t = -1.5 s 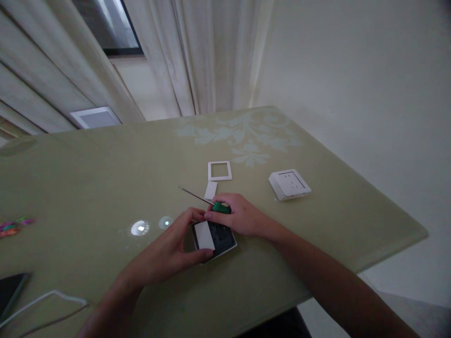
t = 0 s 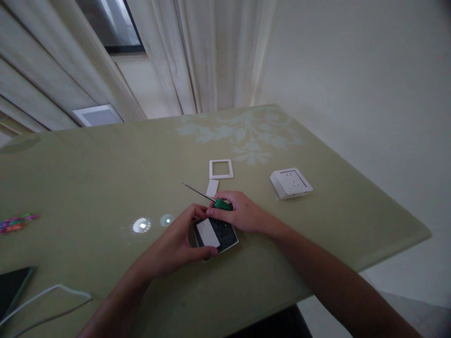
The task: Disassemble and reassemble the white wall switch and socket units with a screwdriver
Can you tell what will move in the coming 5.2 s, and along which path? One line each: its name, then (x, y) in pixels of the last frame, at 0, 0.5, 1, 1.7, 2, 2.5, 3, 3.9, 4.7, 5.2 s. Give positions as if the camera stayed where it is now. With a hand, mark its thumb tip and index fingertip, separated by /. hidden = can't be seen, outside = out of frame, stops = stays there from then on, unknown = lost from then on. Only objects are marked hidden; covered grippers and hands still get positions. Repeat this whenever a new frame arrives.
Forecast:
green-handled screwdriver: (216, 202) (216, 202) (216, 201) (213, 199) (206, 211) (208, 209) (202, 209) (256, 188) (249, 186) (246, 187)
wall switch base with dark face: (218, 237) (218, 238) (218, 237) (214, 242) (210, 246) (211, 247) (211, 246) (219, 238) stops
white switch rocker: (208, 234) (209, 238) (208, 237) (210, 242) (208, 245) (208, 245) (209, 244) stops
white switch rocker: (212, 188) (212, 188) (212, 188) (212, 188) (212, 188) (212, 188) (212, 188) (212, 188) (199, 186) (218, 233)
left hand: (214, 248)/(207, 221) (210, 224)/(207, 226) (213, 224)/(211, 220) (215, 228)/(214, 219) (214, 231)/(214, 222) (213, 224)/(214, 222) (212, 225)/(212, 224) (215, 224)/(219, 217) (208, 196)/(204, 180) (225, 242)/(221, 217)
right hand: (205, 213)/(211, 213) (206, 214)/(211, 214) (204, 213)/(212, 214) (181, 213)/(212, 237) (175, 223)/(205, 242) (181, 217)/(202, 233) (174, 214)/(201, 235) (246, 169)/(252, 192) (240, 166)/(246, 180) (236, 166)/(240, 181)

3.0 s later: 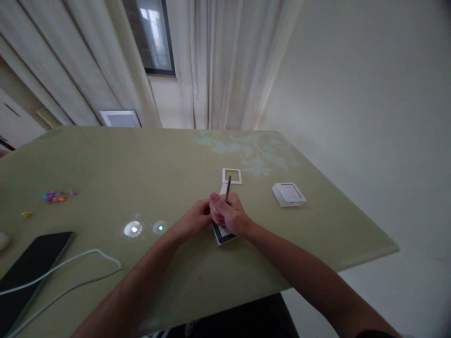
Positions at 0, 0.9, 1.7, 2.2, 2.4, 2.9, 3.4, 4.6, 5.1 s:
green-handled screwdriver: (227, 197) (264, 190) (256, 191) (252, 193) (253, 192) (257, 193) (256, 194) (255, 191) (254, 189)
white switch rocker: (223, 189) (223, 189) (214, 186) (229, 225) stops
left hand: (227, 216)/(224, 218) (228, 217)/(229, 214) (222, 195)/(218, 183) (235, 234)/(231, 214) (234, 233)/(232, 214) (233, 217)/(226, 207) (233, 222)/(225, 214) (235, 196)/(228, 189) (228, 189)/(220, 178)
right hand: (211, 195)/(221, 219) (258, 174)/(260, 195) (250, 174)/(253, 187) (245, 174)/(248, 187) (246, 174)/(248, 188) (250, 176)/(252, 188) (249, 176)/(252, 189) (250, 174)/(252, 186) (252, 173)/(247, 179)

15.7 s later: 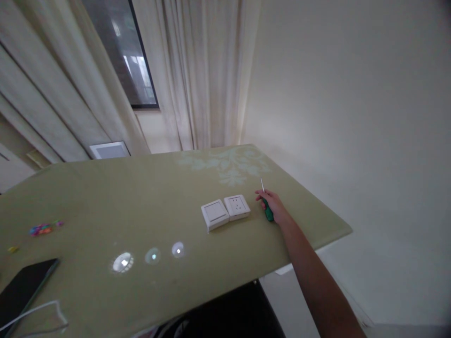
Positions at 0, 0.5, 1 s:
green-handled screwdriver: (266, 203) (265, 205) (256, 192)
right hand: (256, 192)/(255, 192) (256, 192)/(255, 192) (247, 185)/(243, 184)

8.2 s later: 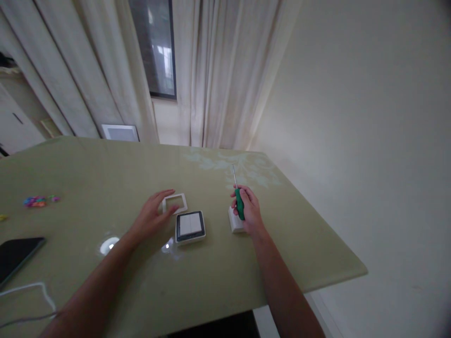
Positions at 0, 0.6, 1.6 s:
green-handled screwdriver: (238, 196) (220, 195) (207, 210)
left hand: (178, 208)/(176, 195) (196, 239)/(199, 213) (197, 235)/(202, 220)
right hand: (239, 188)/(234, 188) (223, 199)/(234, 193) (219, 182)/(222, 201)

